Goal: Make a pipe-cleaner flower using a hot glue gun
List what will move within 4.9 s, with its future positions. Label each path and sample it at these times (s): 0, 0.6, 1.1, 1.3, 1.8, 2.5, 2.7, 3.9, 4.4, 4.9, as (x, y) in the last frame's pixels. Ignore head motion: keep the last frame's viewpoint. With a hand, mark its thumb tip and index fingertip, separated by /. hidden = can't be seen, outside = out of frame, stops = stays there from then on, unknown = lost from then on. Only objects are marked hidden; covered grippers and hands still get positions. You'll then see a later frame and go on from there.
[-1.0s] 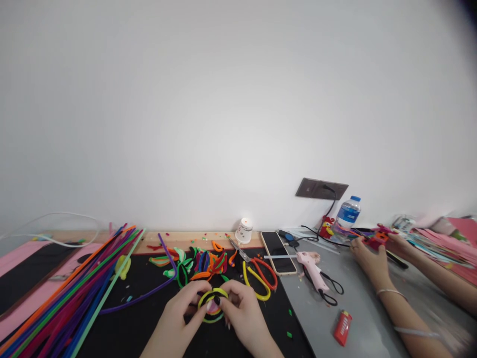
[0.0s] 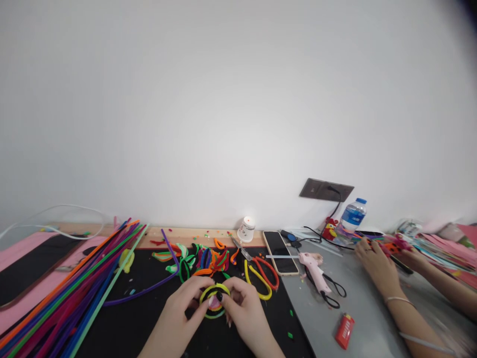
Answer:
left hand: (210, 298)/(216, 290) (211, 299)/(217, 291) (210, 300)/(217, 289) (211, 299)/(217, 289) (212, 298)/(217, 288) (212, 298)/(215, 286) (212, 297)/(214, 285) (211, 296)/(214, 282) (200, 283)/(193, 290) (204, 283)/(192, 294)
right hand: (216, 294)/(219, 300) (216, 294)/(219, 300) (216, 295)/(221, 301) (217, 295)/(220, 292) (217, 297)/(221, 287) stops

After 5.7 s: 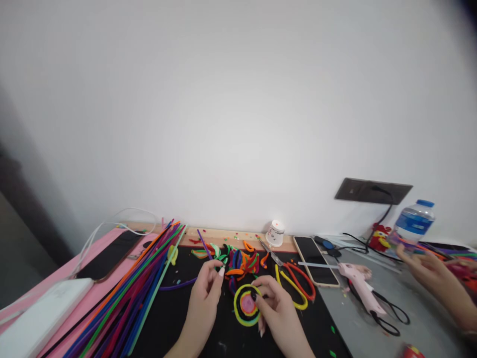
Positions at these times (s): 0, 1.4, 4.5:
multicolored pipe-cleaner spiral disc: (248, 305) (238, 284) (232, 302)
left hand: (223, 270)/(222, 267) (238, 282)/(239, 269) (233, 295)/(236, 291)
right hand: (253, 291)/(254, 288) (244, 273)/(244, 272) (237, 291)/(236, 291)

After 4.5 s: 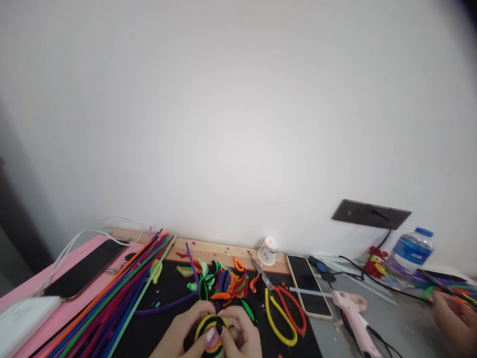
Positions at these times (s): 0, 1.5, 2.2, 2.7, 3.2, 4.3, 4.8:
multicolored pipe-cleaner spiral disc: (212, 338) (216, 336) (208, 309) (208, 308) (210, 308) (216, 315) (219, 324)
pink hot glue gun: (352, 313) (352, 313) (345, 303) (350, 306) (328, 306) (270, 307) (249, 319)
left hand: (214, 332)/(218, 325) (218, 325)/(220, 313) (211, 305)/(209, 295) (211, 307)/(208, 295) (212, 308)/(210, 299) (216, 317)/(216, 314) (222, 323)/(222, 322)
right hand: (220, 324)/(219, 322) (221, 321)/(223, 316) (335, 301)/(345, 291) (342, 314)/(369, 318) unknown

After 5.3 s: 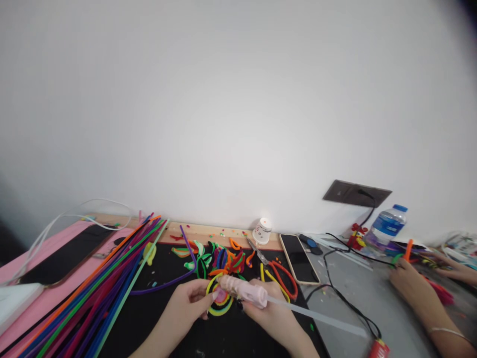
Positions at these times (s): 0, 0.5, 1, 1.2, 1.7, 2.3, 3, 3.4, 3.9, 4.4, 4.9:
multicolored pipe-cleaner spiral disc: (219, 295) (219, 296) (219, 296) (219, 296) (217, 294) (217, 295) (217, 308) (219, 317) (216, 300) (217, 303) (217, 307)
pink hot glue gun: (245, 291) (247, 293) (253, 289) (248, 292) (288, 263) (334, 269) (325, 277) stops
red and green pipe-cleaner petal: (238, 263) (238, 263) (238, 263) (238, 263) (238, 263) (238, 263) (238, 263) (238, 263) (236, 265) (235, 267) (232, 271)
left hand: (223, 293)/(222, 295) (221, 292)/(219, 296) (222, 294)/(220, 294) (222, 294)/(220, 296) (219, 290)/(219, 291) (217, 291)/(218, 289) (220, 298)/(222, 298) (224, 308)/(226, 304) (220, 292)/(219, 286) (222, 297)/(222, 291) (221, 299)/(222, 293)
right hand: (246, 303)/(250, 307) (250, 301)/(253, 307) (254, 300)/(261, 307) (251, 303)/(256, 310) (281, 268)/(280, 264) (328, 277)/(337, 277) (293, 257)/(290, 251) (245, 256)/(243, 255) (238, 269)/(238, 262) (233, 273)/(233, 269) (232, 276)/(230, 272)

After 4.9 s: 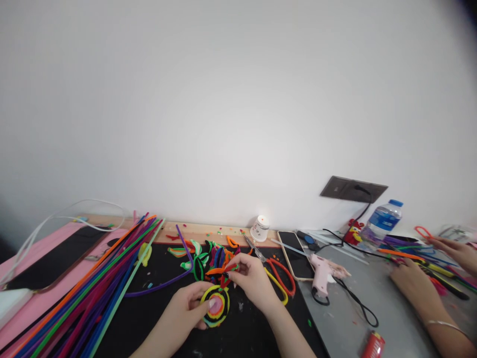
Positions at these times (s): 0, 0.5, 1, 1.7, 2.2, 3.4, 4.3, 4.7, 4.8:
multicolored pipe-cleaner spiral disc: (215, 306) (214, 308) (215, 305) (215, 303) (208, 287) (206, 293) stops
red and green pipe-cleaner petal: (230, 270) (226, 273) (226, 272) (223, 271) (208, 255) (197, 262) (198, 265) stops
left hand: (218, 299)/(219, 292) (220, 300)/(221, 295) (220, 297)/(219, 295) (220, 296)/(218, 294) (209, 280)/(205, 271) (206, 275)/(203, 264) (207, 277)/(206, 266) stops
right hand: (229, 274)/(228, 271) (227, 275)/(224, 276) (224, 280)/(221, 277) (224, 279)/(217, 270) (218, 287)/(217, 263) (217, 285)/(210, 280) stops

